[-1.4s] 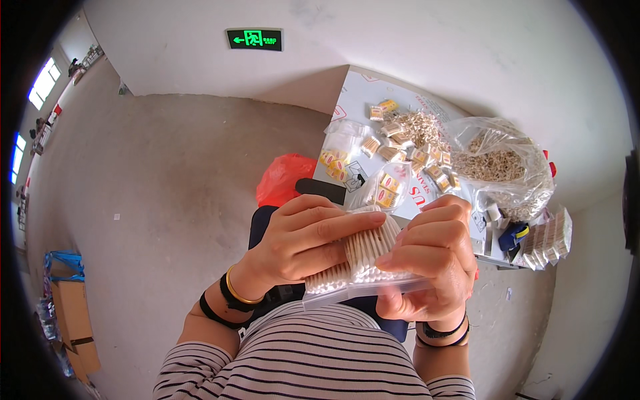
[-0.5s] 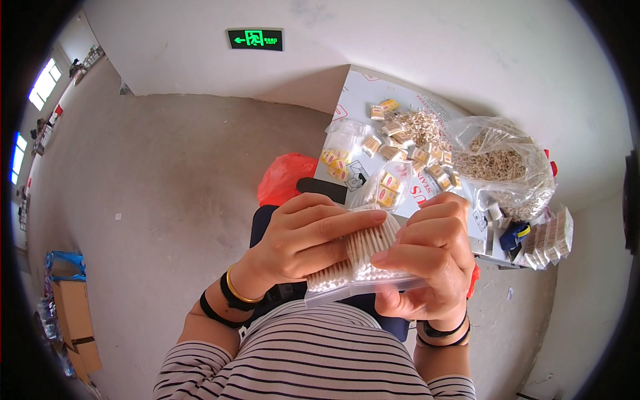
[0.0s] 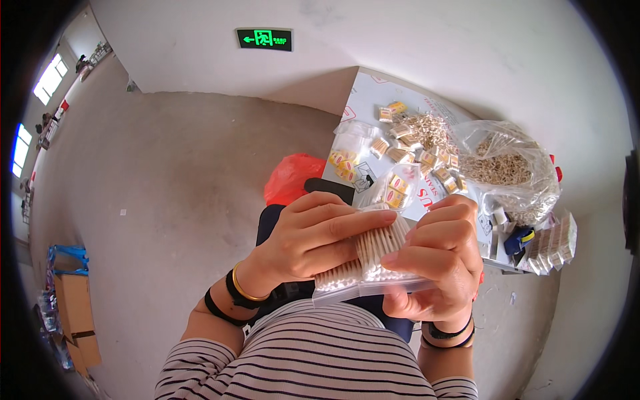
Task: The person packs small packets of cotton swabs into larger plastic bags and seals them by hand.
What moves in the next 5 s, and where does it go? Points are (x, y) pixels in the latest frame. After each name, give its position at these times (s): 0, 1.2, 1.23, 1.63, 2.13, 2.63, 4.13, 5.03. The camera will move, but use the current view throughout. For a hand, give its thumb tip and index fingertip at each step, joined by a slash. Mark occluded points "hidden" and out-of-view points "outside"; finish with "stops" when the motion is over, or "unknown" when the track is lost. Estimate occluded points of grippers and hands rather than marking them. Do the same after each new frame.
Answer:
clear zip packet of cotton swabs: (385, 252) (384, 252) (384, 253) (387, 243) (387, 245) (386, 246) (378, 245) (320, 222)
clear zip packet of cotton swabs: (340, 276) (341, 276) (341, 276) (343, 273) (344, 272) (343, 273) (332, 273) (284, 261)
left hand: (358, 255)/(360, 242) (360, 257)/(364, 243) (360, 257)/(364, 243) (364, 255)/(366, 239) (368, 256)/(367, 236) (368, 255)/(366, 236) (353, 254)/(349, 240) (318, 247)/(288, 232)
right hand: (374, 279)/(386, 258) (369, 282)/(379, 259) (370, 282)/(379, 259) (372, 262)/(383, 236) unknown

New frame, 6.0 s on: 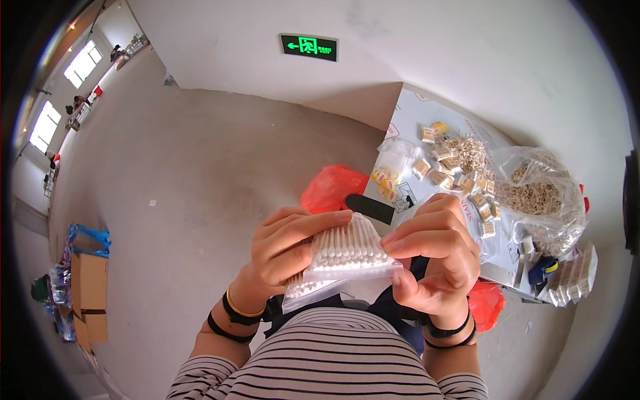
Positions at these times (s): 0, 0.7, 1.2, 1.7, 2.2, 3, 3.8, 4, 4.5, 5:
clear zip packet of cotton swabs: (350, 249) (373, 298) (380, 318) (381, 299) (390, 272) (395, 271) (401, 275) stops
clear zip packet of cotton swabs: (309, 286) (326, 324) (332, 340) (334, 325) (343, 302) (348, 303) stops
left hand: (339, 262)/(307, 255) (361, 304)/(336, 291) (363, 320)/(340, 305) (369, 306)/(348, 290) (377, 283)/(353, 269) (380, 282)/(362, 266) (381, 278)/(362, 270) (380, 280)/(357, 270) (380, 281)/(360, 273) (381, 282)/(367, 272)
right hand: (377, 264)/(392, 248) (401, 320)/(418, 313) (403, 344)/(427, 334) (407, 323)/(426, 312) (416, 291)/(441, 276) (422, 291)/(445, 276) (419, 298)/(444, 284) (417, 300)/(444, 283) (417, 302)/(443, 287) (419, 302)/(441, 289)

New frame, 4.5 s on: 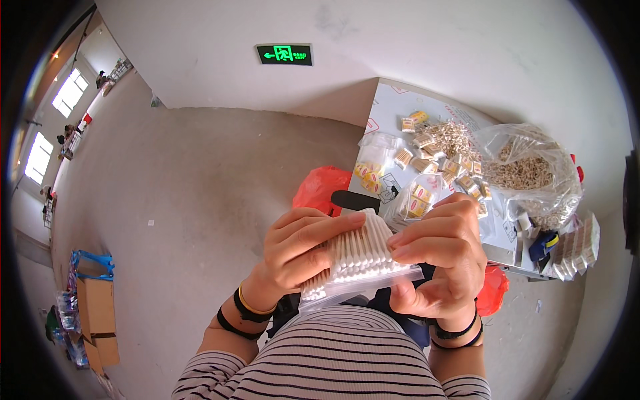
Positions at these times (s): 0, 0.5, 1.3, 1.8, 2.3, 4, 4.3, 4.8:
left hand: (349, 259)/(328, 252) (350, 259)/(334, 250) (349, 256)/(328, 249) (353, 261)/(346, 238) (353, 258)/(332, 248) (352, 261)/(342, 239) (353, 261)/(345, 238) (349, 261)/(338, 244)
right hand: (378, 272)/(399, 251) (381, 272)/(396, 253) (379, 272)/(390, 249) (380, 262)/(394, 238) (380, 265)/(392, 241) (369, 267)/(379, 241) (369, 270)/(379, 244) (369, 273)/(380, 251)

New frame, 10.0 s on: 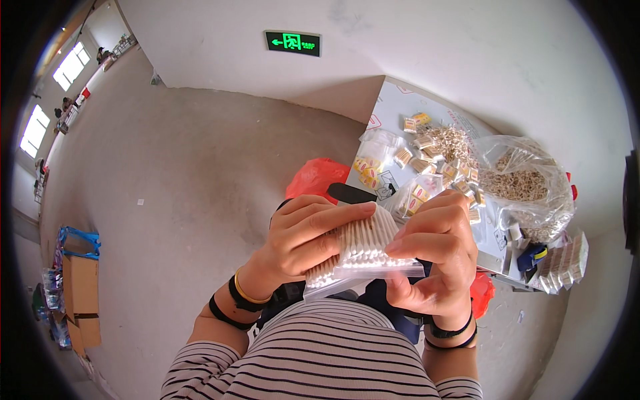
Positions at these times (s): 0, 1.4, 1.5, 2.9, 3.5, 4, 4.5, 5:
left hand: (353, 258)/(345, 235) (363, 258)/(362, 229) (363, 258)/(362, 229) (359, 256)/(355, 231) (358, 256)/(354, 232) (358, 256)/(351, 233) (359, 257)/(351, 234) (359, 256)/(356, 232)
right hand: (376, 268)/(389, 247) (385, 257)/(405, 232) (385, 257)/(406, 233) (376, 269)/(389, 241) (377, 269)/(389, 244) (377, 267)/(389, 242) stops

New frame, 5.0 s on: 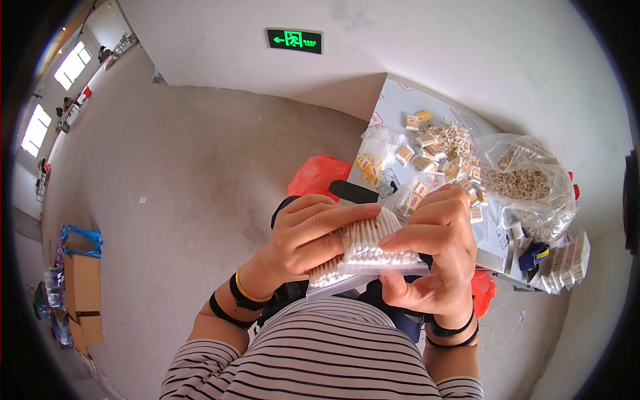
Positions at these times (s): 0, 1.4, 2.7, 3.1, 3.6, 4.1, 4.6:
left hand: (359, 254)/(357, 230) (354, 252)/(354, 235) (348, 249)/(344, 234) (350, 250)/(348, 232) (349, 251)/(348, 233) (350, 251)/(350, 232) (351, 249)/(343, 233)
right hand: (373, 267)/(384, 240) (366, 275)/(379, 255) (356, 262)/(365, 240) (353, 263)/(359, 236) (352, 264)/(358, 240) (351, 267)/(357, 240) (349, 272)/(357, 247)

